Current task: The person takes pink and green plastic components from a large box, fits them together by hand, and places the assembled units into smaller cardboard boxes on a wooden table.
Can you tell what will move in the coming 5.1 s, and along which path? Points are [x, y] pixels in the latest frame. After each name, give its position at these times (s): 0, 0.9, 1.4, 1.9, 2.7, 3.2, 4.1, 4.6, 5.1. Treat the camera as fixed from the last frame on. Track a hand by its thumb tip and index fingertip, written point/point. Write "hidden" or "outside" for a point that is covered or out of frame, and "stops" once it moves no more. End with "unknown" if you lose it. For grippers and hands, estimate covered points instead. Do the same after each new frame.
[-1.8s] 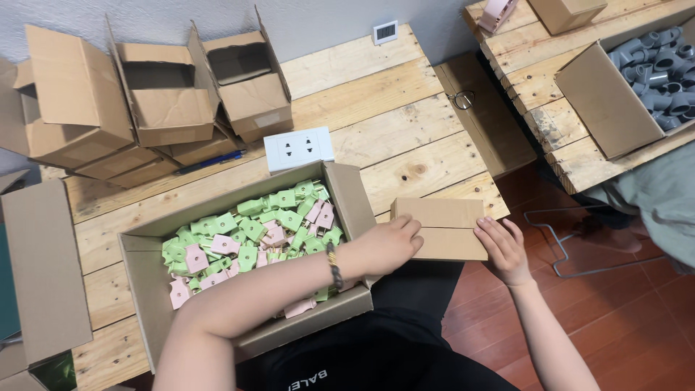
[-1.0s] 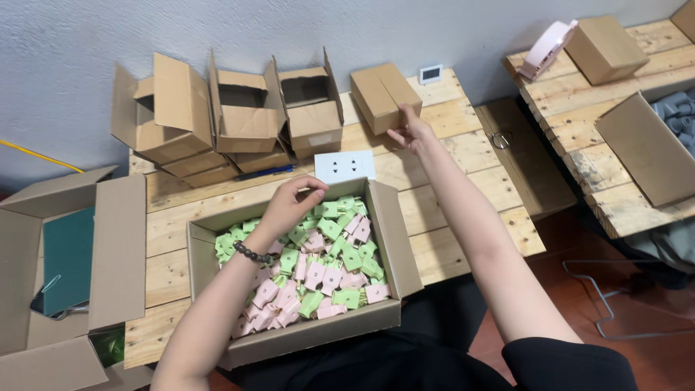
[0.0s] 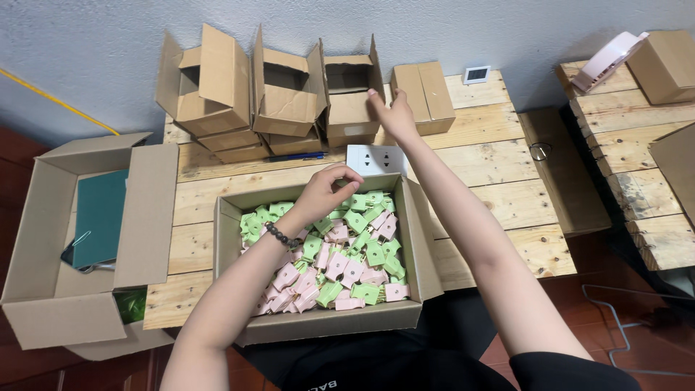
small open cardboard box: [351, 96] [369, 92] [360, 86] [526, 160] [508, 236] [506, 232] [501, 222] [496, 225] [496, 225]
left hand: [357, 185]/[362, 182] [363, 185]/[368, 186] [367, 186]/[372, 184] [367, 188]/[373, 185] [497, 235]/[492, 241] [461, 249]/[508, 202] [445, 196]/[467, 180] [367, 260]/[382, 247] [356, 248]/[345, 214]
right hand: [371, 90]/[398, 89] [414, 86]/[410, 87] [409, 69]/[407, 78] [597, 148]/[578, 142] [503, 247]/[500, 240] [495, 288]/[534, 239] [486, 298]/[526, 234] [421, 284]/[434, 230] [370, 260]/[416, 190]

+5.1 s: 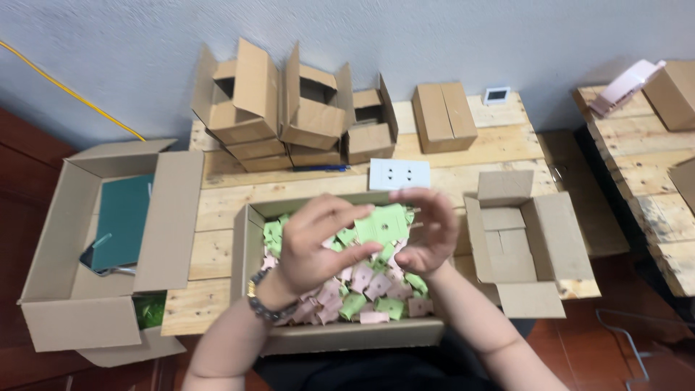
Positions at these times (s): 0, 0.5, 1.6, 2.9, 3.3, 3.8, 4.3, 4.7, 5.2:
green plastic plug: [382, 225] [383, 227] [383, 227] [382, 219] [383, 224] [382, 217] [382, 214] [382, 208] [374, 218]
left hand: [382, 247]/[373, 213] [381, 241]/[374, 207] [379, 218]/[385, 193] [384, 229]/[371, 195] [387, 241]/[373, 210] [380, 224]/[375, 203] [383, 230]/[373, 198] [372, 213]/[376, 199] [384, 228]/[374, 197]
right hand: [392, 262]/[440, 194] [393, 247]/[400, 212] [377, 250]/[392, 225] [402, 232]/[402, 207] [402, 235]/[400, 215] [395, 233]/[401, 211] [397, 219]/[393, 206] [392, 220]/[398, 206] [388, 218]/[376, 220]

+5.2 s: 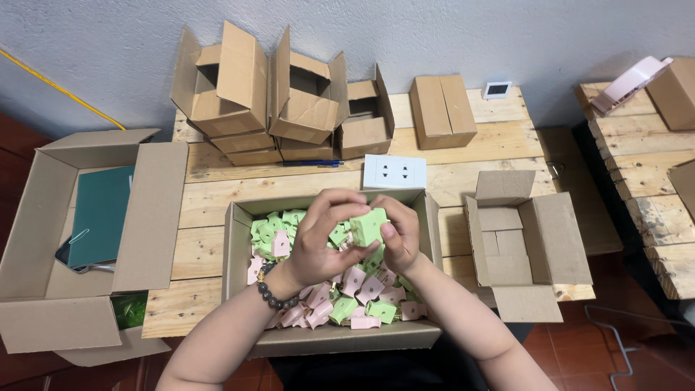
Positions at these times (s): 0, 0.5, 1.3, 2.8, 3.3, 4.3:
green plastic plug: [368, 227] [370, 220] [380, 233] [358, 228] [377, 217] [364, 191]
left hand: [379, 240]/[368, 207] [371, 226]/[372, 199] [382, 245]/[371, 226] [362, 233]/[341, 219] [370, 231]/[372, 206] [360, 213]/[368, 182]
right hand: [384, 226]/[370, 226] [367, 234]/[374, 205] [387, 236]/[386, 220] [369, 235]/[380, 241] [383, 228]/[383, 215] [371, 183]/[365, 170]

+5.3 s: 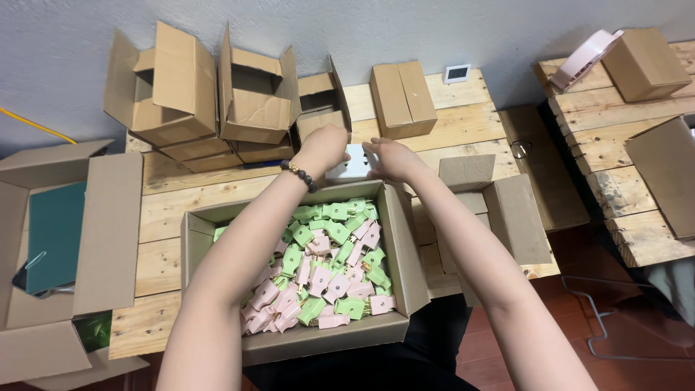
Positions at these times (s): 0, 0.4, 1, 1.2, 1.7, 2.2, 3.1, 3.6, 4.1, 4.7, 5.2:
green plastic plug: hidden hidden [349, 144] [361, 161] [370, 154] [377, 147] [361, 250] [462, 200] [446, 208] [438, 214] [427, 221]
left hand: [348, 158]/[340, 151] [349, 162]/[344, 152] [346, 143]/[356, 141] [359, 157]/[367, 156] [374, 141]/[376, 144] [381, 160]/[376, 139] [368, 265]/[374, 225] [357, 255]/[363, 222] [351, 252]/[362, 239] [325, 241]/[330, 226] [314, 229]/[312, 207]
right hand: [369, 176]/[363, 145] [377, 179]/[372, 151] [378, 182]/[379, 156] [380, 180]/[377, 152] [383, 180]/[386, 157] [387, 178]/[383, 156] [366, 251]/[363, 234] [464, 203]/[468, 199] [447, 209]/[454, 212] [431, 204]/[447, 211] [315, 237]/[334, 194]

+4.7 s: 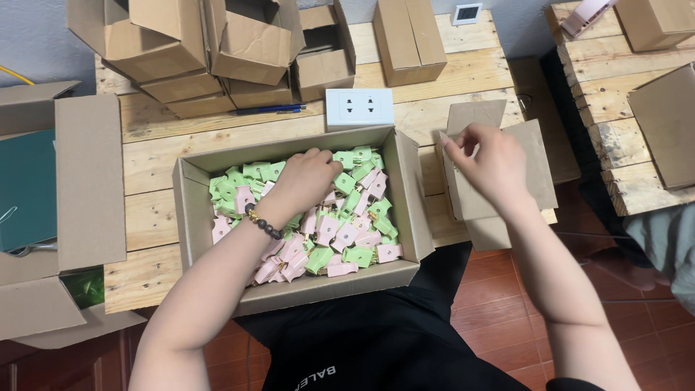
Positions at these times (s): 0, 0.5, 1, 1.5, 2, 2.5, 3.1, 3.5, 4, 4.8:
green plastic plug: hidden [340, 142] [362, 175] [355, 175] [357, 171] [347, 179] [346, 169] [349, 179] [345, 170] [347, 166]
left hand: [328, 189]/[332, 173] [329, 161]/[329, 134] [337, 185]/[337, 168] [338, 187]/[334, 154] [335, 182]/[335, 148] [337, 170]/[349, 147] [347, 187]/[343, 143] [347, 194]/[336, 156] [346, 189]/[333, 146] [340, 172]/[342, 141]
right hand: [444, 143]/[459, 151] [339, 160]/[359, 113] [361, 196]/[379, 156] [360, 198]/[374, 156] [366, 192]/[376, 154] [333, 197]/[353, 162] [354, 196]/[359, 144] [355, 195]/[350, 164] [373, 183]/[369, 159] [350, 191]/[361, 161]

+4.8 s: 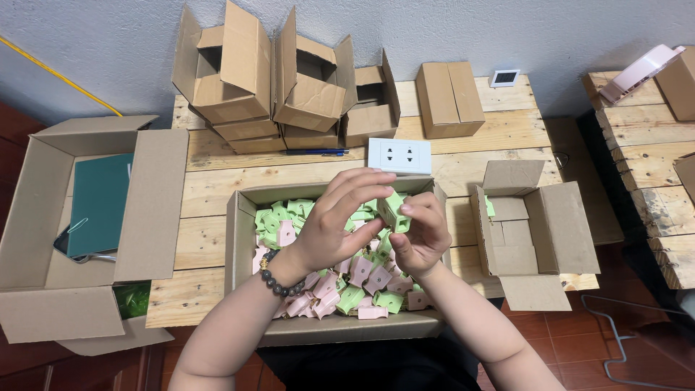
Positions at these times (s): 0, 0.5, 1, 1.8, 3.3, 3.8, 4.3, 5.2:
green plastic plug: [393, 212] [374, 215] [396, 211] [386, 212] hidden hidden [396, 134] hidden
left hand: [389, 217]/[395, 191] [388, 228]/[377, 193] [392, 231]/[383, 195] [390, 229]/[384, 195] [407, 138]/[406, 140] [398, 145]/[398, 143] [393, 142]/[402, 133] [388, 141]/[390, 146]
right hand: [393, 234]/[404, 207] [388, 203]/[366, 189] [426, 217]/[411, 201] [407, 206]/[393, 197] [418, 169]/[418, 150] [411, 162]/[416, 147] [415, 168]/[422, 146] [423, 172]/[428, 154]

